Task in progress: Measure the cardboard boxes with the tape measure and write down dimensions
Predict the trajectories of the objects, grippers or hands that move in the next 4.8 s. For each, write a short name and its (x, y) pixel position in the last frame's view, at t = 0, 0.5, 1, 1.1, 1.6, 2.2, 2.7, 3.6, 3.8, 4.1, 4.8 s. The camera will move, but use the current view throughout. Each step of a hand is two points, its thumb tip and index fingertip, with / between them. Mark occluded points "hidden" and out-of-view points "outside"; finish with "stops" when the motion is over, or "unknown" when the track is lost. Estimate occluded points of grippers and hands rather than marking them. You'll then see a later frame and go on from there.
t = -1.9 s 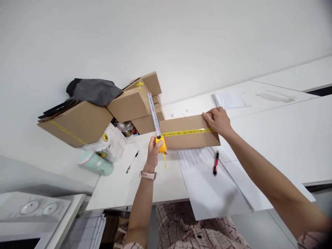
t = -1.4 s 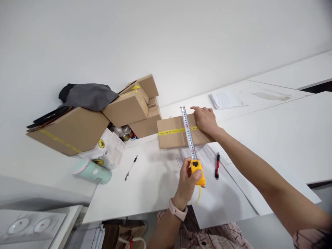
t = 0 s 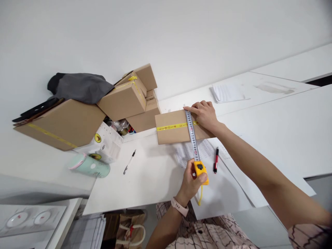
yellow tape measure: (201, 172) (195, 190) (205, 206) (205, 206) (193, 183) (184, 166) (176, 129) (174, 129) stops
oblong cardboard box with yellow tape: (183, 127) (183, 136) stops
red and black pen: (216, 160) (216, 160) (216, 160) (216, 160) (214, 160) (223, 161) (229, 161) (204, 161) (205, 159) (202, 160) (201, 160)
left hand: (207, 173)/(200, 163) (205, 200)/(194, 179) (214, 221)/(205, 189) (215, 222)/(205, 189) (200, 194)/(185, 168) (190, 171)/(179, 155) (180, 138)/(178, 129) (195, 180)/(195, 168) (195, 179)/(195, 168) unknown
right hand: (195, 111)/(183, 108) (190, 126)/(188, 118) (231, 134)/(222, 124) (234, 140)/(230, 132) (211, 163)/(214, 160) (225, 165)/(218, 159) (241, 165)/(236, 166) (194, 160)/(198, 161) (195, 160)/(201, 163) stops

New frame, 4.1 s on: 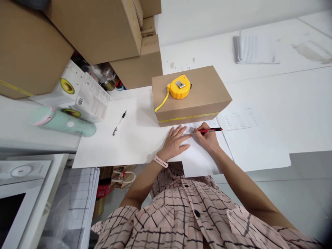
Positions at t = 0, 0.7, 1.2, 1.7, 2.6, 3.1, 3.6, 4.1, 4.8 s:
yellow tape measure: (180, 87) (180, 87) (180, 87) (180, 87) (180, 87) (180, 87) (180, 87) (181, 87) (180, 101)
red and black pen: (209, 130) (208, 130) (209, 130) (210, 129) (211, 129) (211, 129) (217, 140) stops
right hand: (194, 129)/(199, 133) (194, 130)/(199, 133) (195, 130)/(200, 133) (196, 129)/(200, 133) (197, 130)/(201, 132) (197, 129)/(202, 132) (224, 137)/(216, 126) (224, 135)/(217, 129) (239, 85)/(231, 88)

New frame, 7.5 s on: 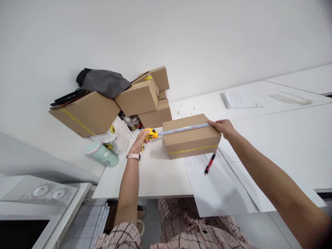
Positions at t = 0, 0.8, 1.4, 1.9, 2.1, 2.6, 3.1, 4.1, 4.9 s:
yellow tape measure: (151, 134) (205, 163) (212, 163) (169, 164) (168, 155) (172, 147) (202, 170) (203, 159) (203, 157)
oblong cardboard box with yellow tape: (191, 136) (191, 136) (191, 136) (191, 136) (195, 133) (195, 127) (192, 125) (191, 126) (190, 127)
left hand: (150, 130)/(151, 130) (205, 154)/(209, 156) (213, 153)/(214, 155) (173, 163)/(168, 157) (172, 152)/(168, 147) (181, 146)/(174, 138) (208, 169)/(203, 162) (209, 159)/(199, 144) (208, 154)/(202, 143)
right hand: (206, 122)/(212, 127) (187, 113)/(187, 117) (185, 115)/(186, 118) (229, 127)/(221, 127) (219, 122)/(217, 117) (205, 108)/(201, 111) (204, 107)/(196, 105) (202, 110)/(193, 108) (203, 111)/(193, 109)

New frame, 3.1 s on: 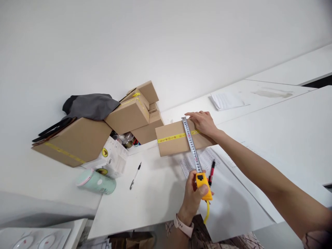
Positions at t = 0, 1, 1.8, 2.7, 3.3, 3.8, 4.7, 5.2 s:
yellow tape measure: (203, 185) (202, 171) (202, 169) (200, 215) (214, 223) (176, 162) (174, 145) (174, 145)
oblong cardboard box with yellow tape: (184, 137) (184, 138) (184, 138) (184, 147) (187, 145) stops
red and black pen: (212, 173) (212, 173) (212, 173) (212, 173) (212, 173) (213, 180) (224, 169) (218, 166)
left hand: (207, 186)/(202, 176) (207, 174)/(195, 155) (205, 168)/(198, 154) (209, 228)/(197, 199) (227, 245)/(201, 194) (185, 168)/(171, 149) (209, 191)/(206, 178) (212, 197)/(207, 179)
right hand: (192, 117)/(184, 115) (192, 120)/(182, 119) (192, 121)/(183, 120) (203, 151)/(195, 144) (213, 183)/(208, 185) (210, 170)/(214, 171) (211, 164)/(212, 169) (202, 168)/(211, 173)

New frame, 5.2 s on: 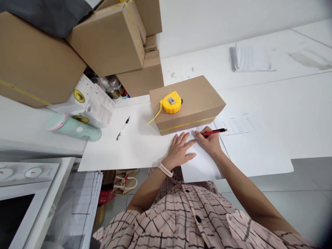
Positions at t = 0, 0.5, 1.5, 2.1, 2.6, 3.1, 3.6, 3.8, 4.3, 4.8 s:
yellow tape measure: (172, 102) (172, 102) (172, 102) (172, 102) (172, 102) (172, 102) (172, 102) (172, 102) (171, 103) (193, 125)
red and black pen: (213, 132) (209, 133) (210, 132) (211, 131) (211, 131) (211, 131) (220, 143) (222, 144) (227, 150) (227, 150)
right hand: (195, 131)/(202, 136) (195, 132)/(201, 138) (196, 132)/(202, 137) (197, 132)/(203, 137) (197, 132)/(203, 137) (198, 132)/(203, 137) (211, 135)/(210, 132) (222, 142)/(215, 132) (225, 138)/(218, 131) (235, 119)/(215, 117)

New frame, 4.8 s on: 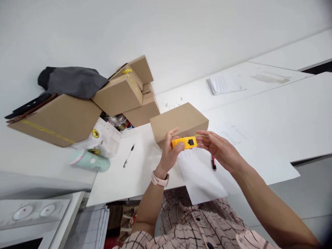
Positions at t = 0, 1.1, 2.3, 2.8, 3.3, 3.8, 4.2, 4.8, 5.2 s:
yellow tape measure: (185, 143) (145, 133) (199, 154) (199, 146) (193, 150) (161, 155) (147, 142) (194, 180) (197, 181)
left hand: (182, 141)/(178, 130) (142, 129)/(142, 129) (198, 151)/(201, 149) (196, 137)/(201, 141) (194, 146)/(195, 145) (162, 151)/(158, 148) (149, 140)/(145, 135) (198, 182)/(192, 168) (202, 184)/(196, 170)
right hand: (208, 134)/(198, 134) (195, 112)/(197, 113) unknown

